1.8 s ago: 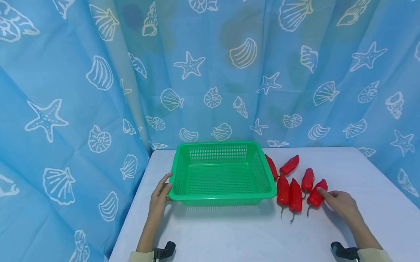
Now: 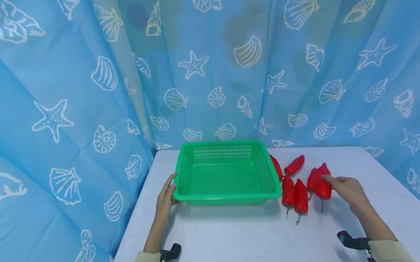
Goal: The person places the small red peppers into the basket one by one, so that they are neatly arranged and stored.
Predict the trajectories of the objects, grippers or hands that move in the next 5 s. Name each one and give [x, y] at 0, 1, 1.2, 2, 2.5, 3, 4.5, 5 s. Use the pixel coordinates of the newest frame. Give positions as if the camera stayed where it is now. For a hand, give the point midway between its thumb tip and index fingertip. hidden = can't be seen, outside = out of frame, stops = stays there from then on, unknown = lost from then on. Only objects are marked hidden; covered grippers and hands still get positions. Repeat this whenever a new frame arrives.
small red pepper: [324, 182] [300, 169] [296, 167] [274, 162] [262, 161] [250, 160] [221, 160] [212, 162]
right hand: [329, 177] [307, 166] [302, 165] [278, 160] [265, 159] [255, 157] [226, 157] [217, 159]

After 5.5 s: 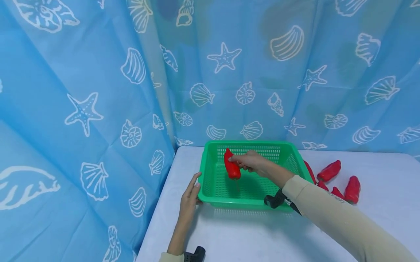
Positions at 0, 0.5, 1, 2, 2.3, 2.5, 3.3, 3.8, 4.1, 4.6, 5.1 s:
small red pepper: [231, 164] [227, 164] [224, 166] [222, 178] stops
right hand: [237, 162] [232, 161] [231, 163] [227, 173] [226, 173] [229, 169] [254, 159] [282, 157] [296, 160] [325, 171] [340, 178]

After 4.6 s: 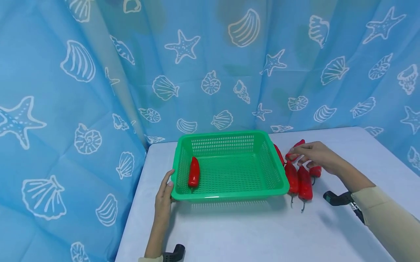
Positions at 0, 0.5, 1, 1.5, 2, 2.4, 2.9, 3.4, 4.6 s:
small red pepper: [304, 183] [304, 183] [304, 183] [306, 185] [305, 184] [305, 183] [308, 178] [310, 174] [299, 166]
right hand: [290, 153] [304, 158] [306, 167] [303, 170] [302, 173] [302, 171] [306, 165] [308, 160] [295, 150]

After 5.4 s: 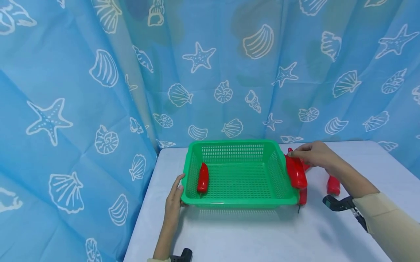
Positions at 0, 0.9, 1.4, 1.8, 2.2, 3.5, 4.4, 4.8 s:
small red pepper: [296, 170] [279, 168] [270, 167] [265, 166] [257, 165] [231, 168] [221, 176] [219, 178]
right hand: [291, 155] [275, 153] [265, 152] [260, 152] [253, 151] [228, 155] [220, 164] [218, 165]

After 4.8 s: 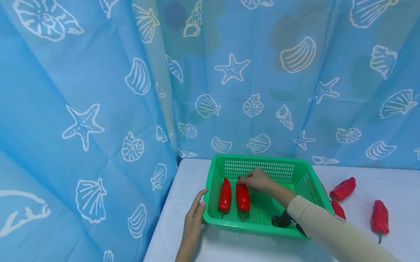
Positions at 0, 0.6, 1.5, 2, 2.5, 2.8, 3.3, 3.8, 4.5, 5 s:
small red pepper: [338, 210] [338, 210] [338, 210] [338, 210] [338, 210] [338, 210] [338, 210] [338, 210] [338, 210] [343, 221]
right hand: [241, 181] [239, 183] [242, 183] [256, 171] [279, 167] [296, 167] [320, 174] [335, 184] [341, 197] [341, 202]

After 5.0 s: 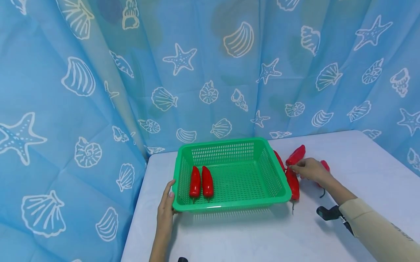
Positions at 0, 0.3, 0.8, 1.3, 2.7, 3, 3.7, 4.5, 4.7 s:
small red pepper: [293, 185] [294, 185] [294, 187] [295, 186] [299, 172] [295, 170] [281, 166] [264, 166] [260, 166]
right hand: [293, 170] [292, 173] [290, 175] [293, 174] [294, 158] [289, 156] [276, 152] [258, 153] [255, 153]

